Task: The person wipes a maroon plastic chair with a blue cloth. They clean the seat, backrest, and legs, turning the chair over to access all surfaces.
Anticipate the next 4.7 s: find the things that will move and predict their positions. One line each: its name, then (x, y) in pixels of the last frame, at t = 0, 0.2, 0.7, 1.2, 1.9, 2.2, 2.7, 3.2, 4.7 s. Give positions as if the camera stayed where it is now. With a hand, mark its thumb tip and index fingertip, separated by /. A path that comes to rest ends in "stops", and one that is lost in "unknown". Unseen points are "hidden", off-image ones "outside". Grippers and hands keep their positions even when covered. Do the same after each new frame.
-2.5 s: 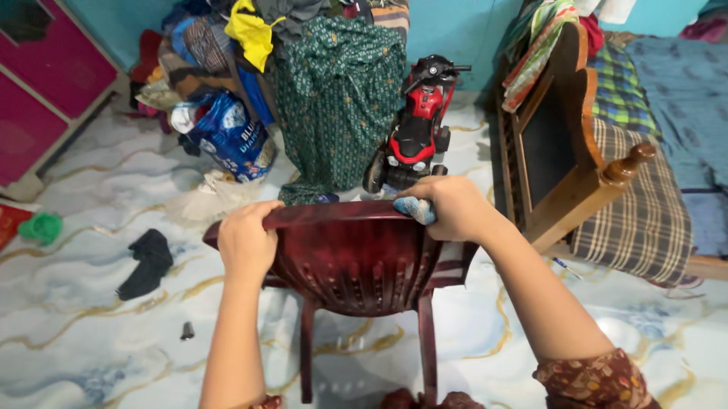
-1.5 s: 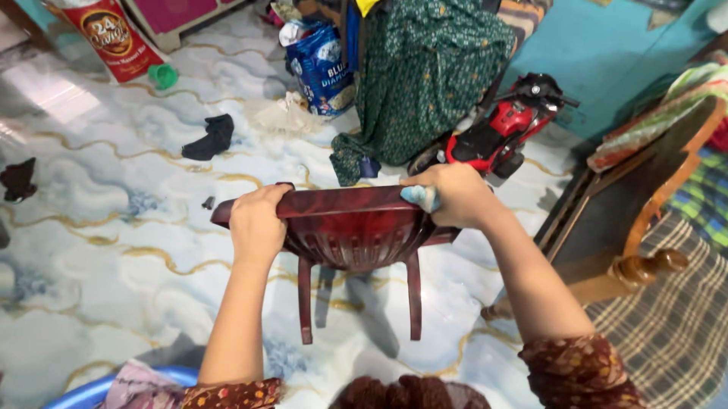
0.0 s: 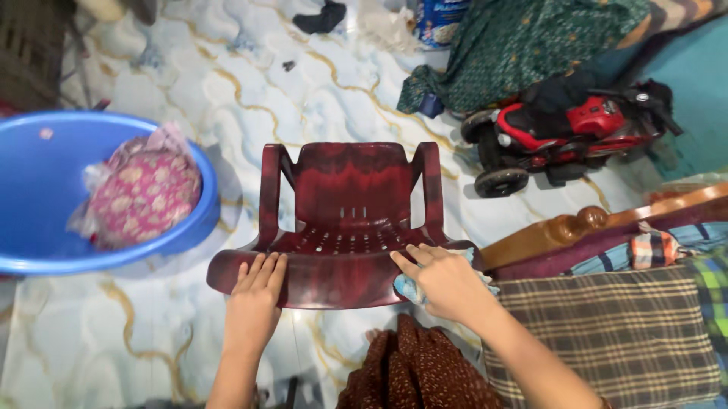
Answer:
maroon plastic chair: (350, 227) (354, 236) (370, 233) (364, 234) (367, 229) (364, 228) (368, 230) (350, 224) (353, 229)
blue and white cloth: (412, 289) (419, 294) (440, 296) (445, 298) (448, 301) (442, 302) (439, 320) (357, 285) (382, 272)
left hand: (269, 291)/(282, 254) (273, 307)/(286, 266) (303, 326)/(313, 279) (310, 330)/(317, 290) (318, 326)/(323, 289) (316, 322)/(322, 285) (314, 328)/(325, 290) (342, 290)/(338, 279) (334, 284)/(334, 280)
right hand: (431, 290)/(398, 250) (437, 295)/(403, 257) (456, 297)/(419, 262) (456, 297)/(423, 266) (458, 301)/(426, 269) (453, 300)/(420, 270) (446, 316)/(419, 287) (353, 296)/(369, 264) (353, 296)/(355, 279)

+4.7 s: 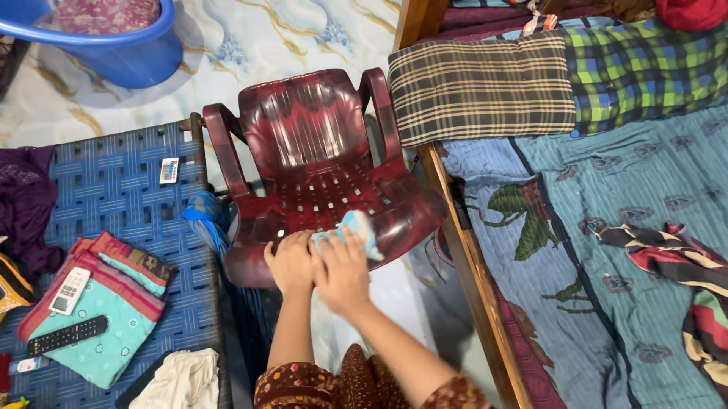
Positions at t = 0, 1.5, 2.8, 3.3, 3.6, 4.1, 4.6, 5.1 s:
maroon plastic chair: (324, 184) (304, 183) (314, 168) (314, 167) (314, 169) (340, 173) (337, 179) (321, 189)
blue and white cloth: (355, 231) (398, 205) (314, 229) (361, 221) (310, 236) (281, 209) (354, 235) (375, 239)
left hand: (308, 240)/(308, 234) (302, 238)/(302, 231) (296, 230)/(294, 221) (289, 218)/(292, 212) (287, 216)/(288, 209) (262, 234)/(262, 215) (324, 269)/(310, 226) (336, 260)/(339, 230)
right hand: (327, 255)/(328, 239) (379, 213)/(379, 206) (319, 236)/(329, 220) (363, 232)/(375, 211) (310, 244)/(321, 221) (280, 214)/(294, 198) (356, 242)/(355, 224) (386, 277)/(374, 233)

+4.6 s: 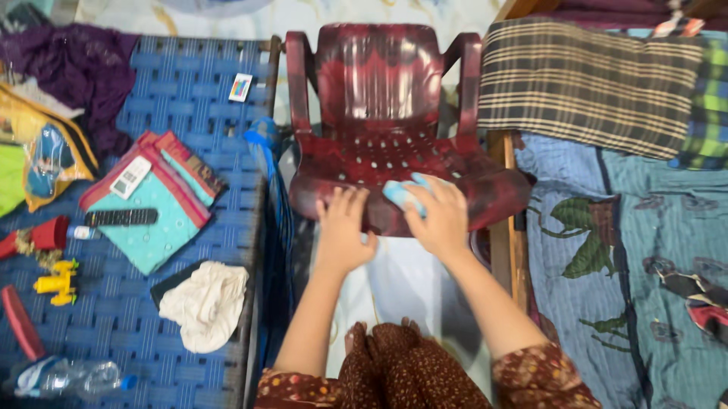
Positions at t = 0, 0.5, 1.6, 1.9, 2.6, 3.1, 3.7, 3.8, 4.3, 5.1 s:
maroon plastic chair: (389, 139) (370, 153) (364, 142) (352, 135) (304, 117) (261, 110) (248, 111) (250, 109) (258, 107) (260, 107)
blue and white cloth: (405, 197) (425, 204) (387, 66) (362, 34) (272, 85) (297, 119) (315, 86) (338, 104) outside outside
left hand: (372, 234)/(359, 189) (381, 228)/(386, 198) (335, 113)/(339, 95) (309, 87)/(315, 66) (232, 18)/outside (211, 15)/outside outside outside outside outside
right hand: (407, 205)/(407, 186) (435, 245)/(425, 198) (428, 94)/(390, 51) (405, 62)/(369, 19) (311, 80)/(280, 53) (315, 130)/(302, 101) (319, 111)/(316, 89) (352, 120)/(347, 86) (212, 11)/outside outside

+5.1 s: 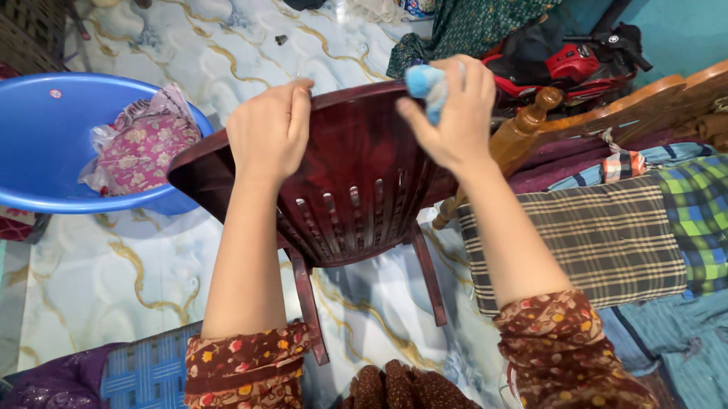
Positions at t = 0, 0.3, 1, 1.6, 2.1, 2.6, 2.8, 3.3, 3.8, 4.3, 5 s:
maroon plastic chair: (347, 195) (349, 198) (355, 182) (360, 178) (360, 177) (348, 176) (352, 172) (365, 176) (369, 169) (381, 156) (374, 159)
blue and white cloth: (427, 87) (370, 89) (279, 103) (304, 147) (300, 162) (333, 91) (370, 82) (428, 81) (535, 99) (452, 100) (445, 113)
left hand: (302, 88)/(310, 87) (279, 69)/(278, 55) (204, 51)/(267, 65) (235, 73)/(273, 85) (248, 79)/(266, 83) (244, 85)/(262, 85) (244, 86)/(262, 85) (313, 80)/(303, 90) (460, 64)/(408, 80) (445, 50)/(412, 69) (434, 43)/(405, 65)
right hand: (406, 101)/(431, 68) (376, 101)/(374, 68) (267, 143)/(247, 114) (270, 187)/(259, 169) (315, 192)/(303, 173) (344, 77)/(330, 54) (386, 62)/(381, 44) (445, 70)/(460, 40) (539, 105)/(554, 87) (453, 118)/(455, 102) (457, 125)/(452, 109)

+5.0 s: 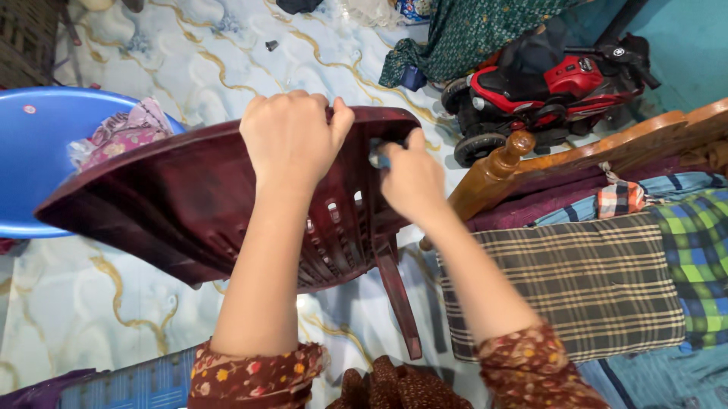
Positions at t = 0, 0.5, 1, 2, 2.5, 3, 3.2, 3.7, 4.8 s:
maroon plastic chair: (284, 218) (287, 221) (281, 215) (253, 223) (251, 212) (253, 204) (251, 207) (247, 207) (261, 197)
blue and white cloth: (379, 157) (343, 98) (346, 91) (266, 120) (308, 66) (273, 220) (271, 211) (335, 251) (264, 128)
left hand: (337, 100)/(314, 120) (322, 95)/(310, 118) (318, 96)/(307, 114) (170, 122)/(186, 124) (175, 130)/(158, 110) (172, 135)/(120, 86) (165, 137)/(120, 85) (157, 136)/(126, 76) (171, 151)/(152, 77)
right hand: (392, 168)/(387, 152) (359, 118)/(357, 92) (363, 98)/(368, 79) (172, 122)/(177, 108) (308, 77)/(310, 55) (281, 245)/(261, 233) (281, 234)/(266, 228) (335, 260)/(319, 253) (310, 194)/(315, 185)

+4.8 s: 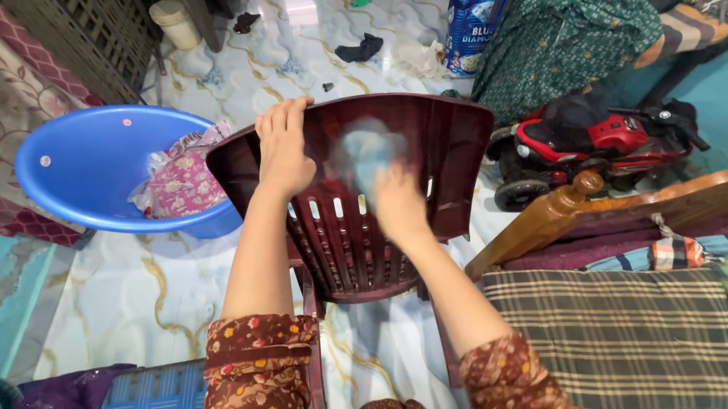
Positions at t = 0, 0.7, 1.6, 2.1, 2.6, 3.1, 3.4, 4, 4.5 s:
maroon plastic chair: (358, 208) (362, 199) (364, 198) (360, 201) (347, 214) (339, 218) (330, 220) (333, 216) (348, 220)
blue and white cloth: (370, 153) hidden (512, 125) (415, 191) (334, 278) (287, 260) (351, 183) (388, 141) (420, 166)
left hand: (299, 159)/(308, 102) (324, 151)/(287, 99) (316, 150)/(284, 97) (298, 157)/(290, 99) (263, 156)/(289, 107) (271, 165)/(291, 111) (279, 171)/(289, 114) (291, 177)/(293, 118) (306, 154)/(299, 136)
right hand: (396, 213)/(401, 207) (449, 230)/(448, 222) (512, 180)/(528, 158) (427, 223)/(426, 199) (334, 257)/(329, 246) (315, 275)/(309, 267) (377, 192)/(374, 167) (420, 126)/(414, 108) (446, 154)/(453, 132)

